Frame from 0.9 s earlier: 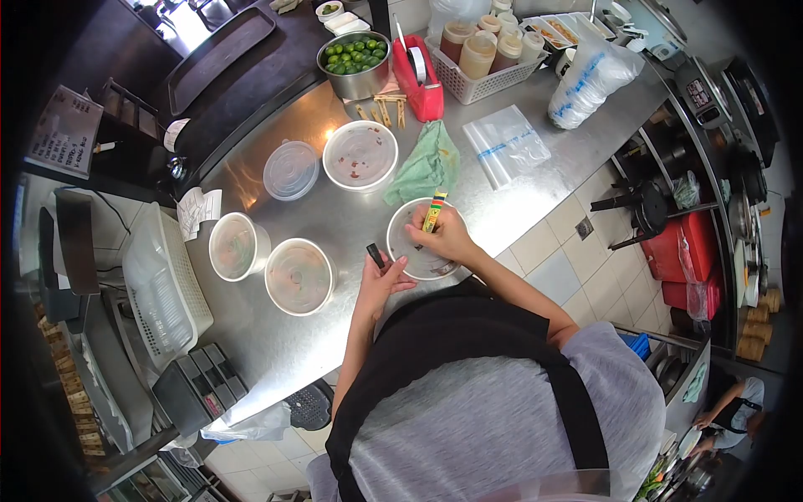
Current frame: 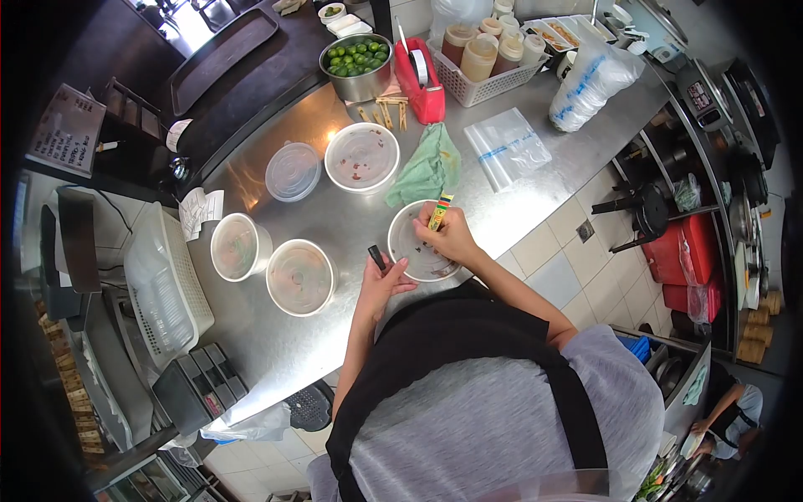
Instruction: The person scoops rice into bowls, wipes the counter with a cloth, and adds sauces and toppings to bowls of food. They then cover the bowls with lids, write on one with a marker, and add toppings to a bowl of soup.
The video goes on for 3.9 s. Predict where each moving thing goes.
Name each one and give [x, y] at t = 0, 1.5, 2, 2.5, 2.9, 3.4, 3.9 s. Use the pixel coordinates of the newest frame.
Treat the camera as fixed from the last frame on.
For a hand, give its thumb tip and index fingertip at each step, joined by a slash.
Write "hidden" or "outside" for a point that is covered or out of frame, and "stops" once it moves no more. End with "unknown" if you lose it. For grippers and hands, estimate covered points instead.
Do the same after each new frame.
yellow marker: [438, 215] [452, 202] [455, 201] [462, 190] [433, 185] [445, 198] [467, 187]
black marker cap: [376, 257] [377, 258] [377, 258] [365, 256] [369, 248] [411, 244] [439, 241]
large lidded white takeout bowl: [425, 241] [426, 241] [427, 241] [420, 240] [402, 243] stops
left hand: [403, 260]/[391, 259] [403, 260]/[391, 259] [402, 260]/[391, 259] [396, 258]/[378, 258] [379, 252]/[367, 247] [423, 242]/[413, 230] [453, 235]/[447, 223]
right hand: [415, 223]/[429, 229] [426, 213]/[439, 218] [430, 209]/[439, 215] [432, 198]/[441, 208] [403, 187]/[407, 205] [422, 210]/[417, 221] [478, 176]/[496, 137]

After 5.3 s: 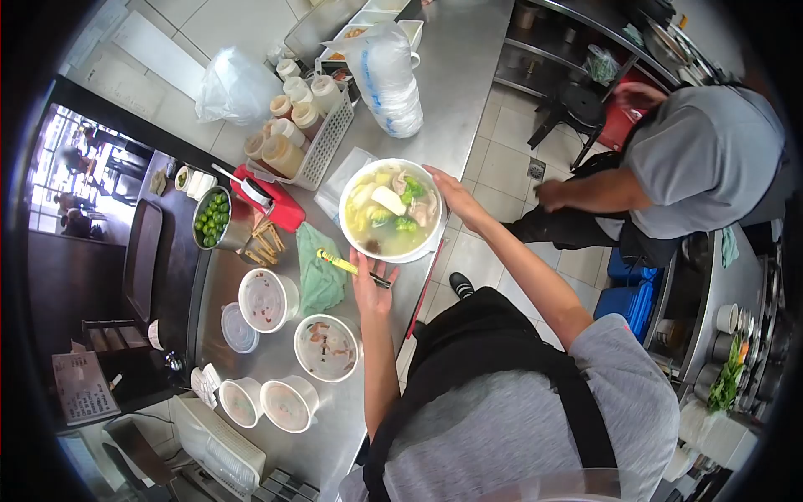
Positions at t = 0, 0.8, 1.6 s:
yellow marker: [341, 264] [342, 263] [322, 278]
left hand: [360, 252]/[356, 244] [362, 251]/[357, 242] [344, 275]/[333, 272]
right hand: [435, 176]/[423, 170] [432, 179]/[421, 173] [377, 283]/[376, 278]

